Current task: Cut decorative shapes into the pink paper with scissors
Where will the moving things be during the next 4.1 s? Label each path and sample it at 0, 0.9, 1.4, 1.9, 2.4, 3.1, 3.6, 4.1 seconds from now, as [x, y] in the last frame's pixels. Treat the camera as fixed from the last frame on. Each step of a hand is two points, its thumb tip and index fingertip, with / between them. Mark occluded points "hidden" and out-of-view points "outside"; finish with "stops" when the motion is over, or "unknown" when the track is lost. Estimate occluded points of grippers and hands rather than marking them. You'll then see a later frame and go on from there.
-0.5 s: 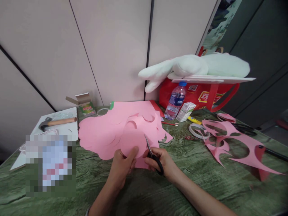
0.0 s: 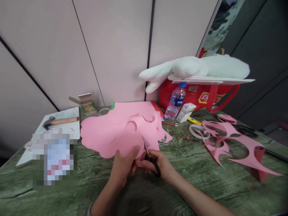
black-handled scissors: [150, 158] [150, 162] [150, 164] stops
pink paper circle: [130, 145] [130, 153] [130, 154] [129, 154] [128, 155] stops
left hand: [140, 145]/[137, 162] [139, 157]/[136, 172] [139, 158]/[136, 174] [138, 157]/[135, 175] [137, 158]/[135, 175] [137, 159]/[132, 174] [136, 157]/[131, 171] [137, 158]/[132, 175]
right hand: [139, 163]/[142, 163] [141, 173]/[143, 167] [140, 176]/[141, 165] [140, 175]/[140, 167] [140, 177]/[141, 170] [139, 175]/[141, 167] [138, 174]/[140, 168] [138, 177]/[140, 165]

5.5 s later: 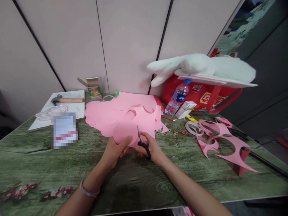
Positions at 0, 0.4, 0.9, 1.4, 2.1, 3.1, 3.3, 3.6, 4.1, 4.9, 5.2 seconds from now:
black-handled scissors: [142, 143] [142, 143] [142, 143] [142, 143] [149, 137] [143, 142] [143, 142] [143, 142] [143, 142] [143, 142] [149, 136]
pink paper circle: [126, 133] [126, 133] [125, 132] [125, 132] [127, 132] [127, 132] [127, 132] [128, 132] [128, 132] [128, 132] [131, 136]
left hand: [133, 137]/[126, 147] [133, 136]/[126, 147] [132, 135]/[124, 148] [131, 134]/[124, 148] [133, 136]/[124, 148] [132, 136]/[126, 152] [132, 137]/[126, 152] [133, 137]/[126, 153] [133, 138]/[125, 153] [133, 138]/[125, 153] [135, 141]/[126, 155]
right hand: [133, 148]/[136, 135] [133, 147]/[136, 136] [133, 147]/[136, 136] [133, 147]/[136, 137] [141, 135]/[141, 135] [134, 148]/[138, 146] [134, 147]/[138, 145] [134, 147]/[140, 146] [134, 147]/[138, 147] [133, 149]/[137, 146] [140, 136]/[141, 135]

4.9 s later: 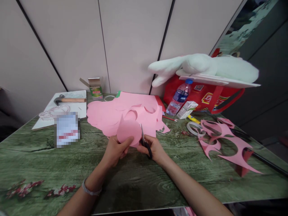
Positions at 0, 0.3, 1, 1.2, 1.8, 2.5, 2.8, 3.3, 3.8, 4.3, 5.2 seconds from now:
black-handled scissors: [145, 142] [151, 136] [153, 136] [150, 137] [144, 142] [144, 142] [145, 143] [153, 136] [145, 142] [144, 143] [152, 137]
pink paper circle: [130, 132] [133, 136] [132, 134] [130, 133] [128, 134] [128, 134] [129, 134] [133, 138] [128, 134] [128, 134] [132, 139]
left hand: [134, 137]/[126, 153] [137, 141]/[128, 155] [134, 135]/[132, 145] [133, 135]/[131, 146] [132, 135]/[124, 149] [132, 136]/[124, 148] [132, 136]/[124, 149] [135, 140]/[129, 149] [131, 134]/[127, 145] [132, 135]/[125, 146] [135, 140]/[130, 146]
right hand: [135, 148]/[139, 146] [141, 136]/[143, 135] [142, 137]/[145, 132] [139, 141]/[142, 135] [136, 151]/[139, 146] [135, 153]/[138, 146] [135, 152]/[139, 147] [141, 138]/[144, 133] [136, 147]/[138, 144] [136, 149]/[139, 147] [140, 140]/[143, 135]

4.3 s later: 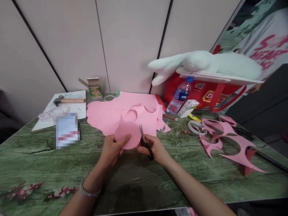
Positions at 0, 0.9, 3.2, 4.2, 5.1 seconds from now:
black-handled scissors: [145, 143] [152, 137] hidden [156, 132] [145, 143]
pink paper circle: [128, 134] [132, 139] hidden hidden hidden
pink paper sheet with cutouts: [144, 121] [144, 121] [143, 127] [134, 125] [128, 120]
left hand: [132, 135]/[125, 146] [135, 141]/[131, 147] [143, 136]/[138, 132] [137, 131]/[132, 129] [136, 124]/[130, 123]
right hand: [136, 150]/[140, 147] [140, 140]/[143, 134] unknown

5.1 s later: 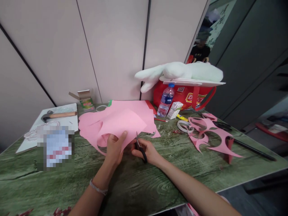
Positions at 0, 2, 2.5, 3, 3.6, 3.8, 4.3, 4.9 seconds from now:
black-handled scissors: [140, 148] [141, 146] [142, 145] [142, 145] [142, 144] stops
left hand: [129, 130]/[124, 130] [133, 139]/[129, 145] [133, 139]/[131, 145] [133, 139]/[132, 145] [134, 139]/[133, 145] [134, 140]/[132, 150] [134, 140]/[133, 146] [135, 141]/[129, 153]
right hand: [131, 152]/[131, 147] [131, 149]/[134, 148] [132, 148]/[134, 144] [132, 149]/[135, 145] [132, 148]/[136, 147] [132, 147]/[136, 147] [133, 145]/[136, 146] [133, 147]/[137, 143]

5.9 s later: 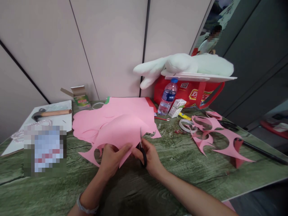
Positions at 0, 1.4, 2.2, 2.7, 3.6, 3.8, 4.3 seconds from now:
left hand: [131, 143]/[124, 157] [130, 142]/[122, 142] [129, 141]/[122, 142] [130, 141]/[126, 147] [130, 143]/[122, 154] [130, 142]/[120, 153] [128, 141]/[114, 146]

